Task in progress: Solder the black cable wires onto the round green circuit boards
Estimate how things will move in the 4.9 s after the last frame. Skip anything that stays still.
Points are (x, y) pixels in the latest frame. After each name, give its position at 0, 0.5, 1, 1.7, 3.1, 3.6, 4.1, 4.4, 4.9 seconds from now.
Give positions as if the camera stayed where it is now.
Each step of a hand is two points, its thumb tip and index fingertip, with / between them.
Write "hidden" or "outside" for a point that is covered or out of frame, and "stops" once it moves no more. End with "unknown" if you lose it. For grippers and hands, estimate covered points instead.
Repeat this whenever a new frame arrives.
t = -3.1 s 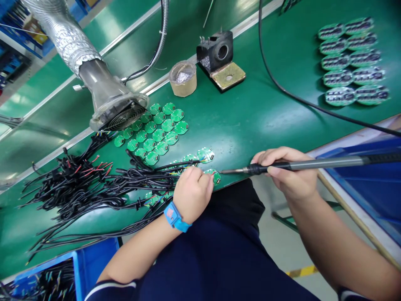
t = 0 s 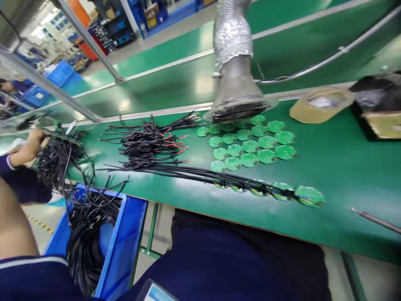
soldering iron: hidden (380, 225) (327, 239) (330, 231) (294, 219) (293, 217) (291, 217) (291, 217) (294, 217)
coiled black cable: hidden hidden (143, 162) (143, 164) (164, 173) stops
row of round green boards with black cables: (259, 188) (259, 187) (252, 206) (254, 206) (249, 203) stops

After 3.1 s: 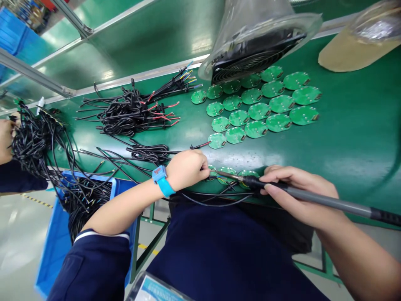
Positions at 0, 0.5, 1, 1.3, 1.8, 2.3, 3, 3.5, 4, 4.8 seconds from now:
soldering iron: (304, 196) (302, 193) (300, 193) (299, 193) (306, 194) (298, 192) (324, 193) (334, 191) (338, 195) (334, 195)
coiled black cable: (149, 155) (149, 155) (149, 155) (149, 156) (148, 155) (150, 155) (150, 155) (166, 161) stops
coiled black cable: (154, 150) (154, 150) (154, 150) (154, 150) (154, 150) (154, 150) (154, 150) (152, 149) (168, 157) (168, 155)
left hand: (204, 169)/(202, 173) (205, 169)/(203, 173) (205, 167)/(203, 172) (206, 167)/(203, 172) (206, 167)/(203, 173) (207, 167)/(203, 173) (208, 167)/(204, 174) (204, 144)/(202, 145) (230, 173)/(228, 178) (230, 171)/(226, 176)
right hand: (263, 184)/(261, 182) (265, 183)/(262, 179) (262, 185)/(260, 180) (263, 184)/(260, 179) (273, 186)/(272, 180) (264, 185)/(260, 179) (300, 185)/(304, 182) (307, 186)/(310, 180) (303, 187)/(298, 181) (297, 188)/(291, 181)

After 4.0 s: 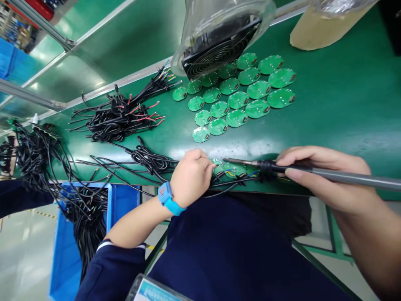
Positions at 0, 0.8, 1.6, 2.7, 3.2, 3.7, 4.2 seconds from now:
soldering iron: (313, 173) (309, 174) (307, 175) hidden hidden (369, 163) (399, 179)
bunch of coiled black cables: hidden hidden hidden (111, 121) (119, 118) (139, 81) (179, 130)
left hand: (214, 165)/(214, 170) (215, 163)/(212, 169) (218, 165)/(212, 169) (208, 160)/(202, 157) (127, 120)/(122, 111) (189, 115)/(181, 79) (234, 146)/(231, 141)

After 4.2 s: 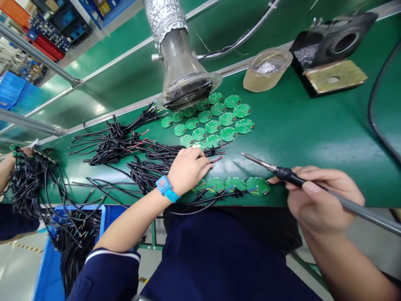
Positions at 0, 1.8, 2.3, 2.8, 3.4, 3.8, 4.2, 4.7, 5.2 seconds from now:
soldering iron: (316, 190) (296, 184) (294, 184) (292, 184) (297, 182) (293, 183) (293, 185) (303, 186) (330, 182)
left hand: (212, 166)/(211, 161) (216, 180)/(214, 186) (217, 182)/(213, 186) (217, 182)/(213, 186) (217, 181)/(213, 185) (216, 185)/(216, 186) (217, 185)/(217, 186) (216, 184)/(215, 187) (222, 166)/(217, 164)
right hand: (299, 183)/(302, 179) (278, 180)/(277, 179) unknown

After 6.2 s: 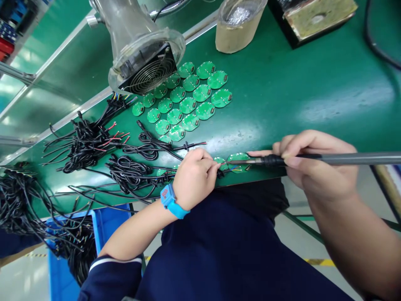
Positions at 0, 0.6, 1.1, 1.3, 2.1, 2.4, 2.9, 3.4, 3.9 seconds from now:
soldering iron: (310, 160) (314, 160) (307, 163) (310, 162) (314, 166) (345, 168) (365, 174) (362, 175) (357, 173)
bunch of coiled black cables: (150, 146) (150, 146) (150, 146) (150, 146) (151, 145) (165, 149) stops
left hand: (220, 164)/(219, 170) (220, 163)/(218, 170) (217, 163)/(214, 172) (216, 162)/(212, 171) (207, 145)/(208, 147) (243, 161)/(235, 166) stops
right hand: (283, 157)/(290, 159) (287, 157)/(294, 159) (277, 160)/(285, 162) (284, 158)/(293, 159) (269, 150)/(275, 146) (297, 151)/(305, 151) (325, 165)/(333, 165) (328, 166)/(338, 165) (322, 163)/(329, 163)

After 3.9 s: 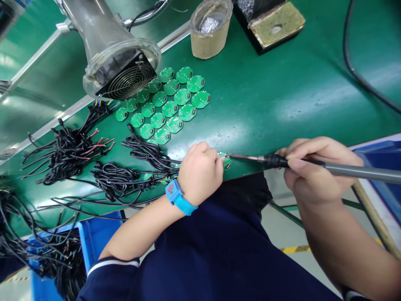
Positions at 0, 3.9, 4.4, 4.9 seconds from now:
soldering iron: (313, 166) hidden (227, 141) (198, 116)
bunch of straight black cables: (97, 115) (31, 127) outside (29, 148)
left hand: (222, 158)/(216, 165) (23, 115)/(49, 120) outside unknown

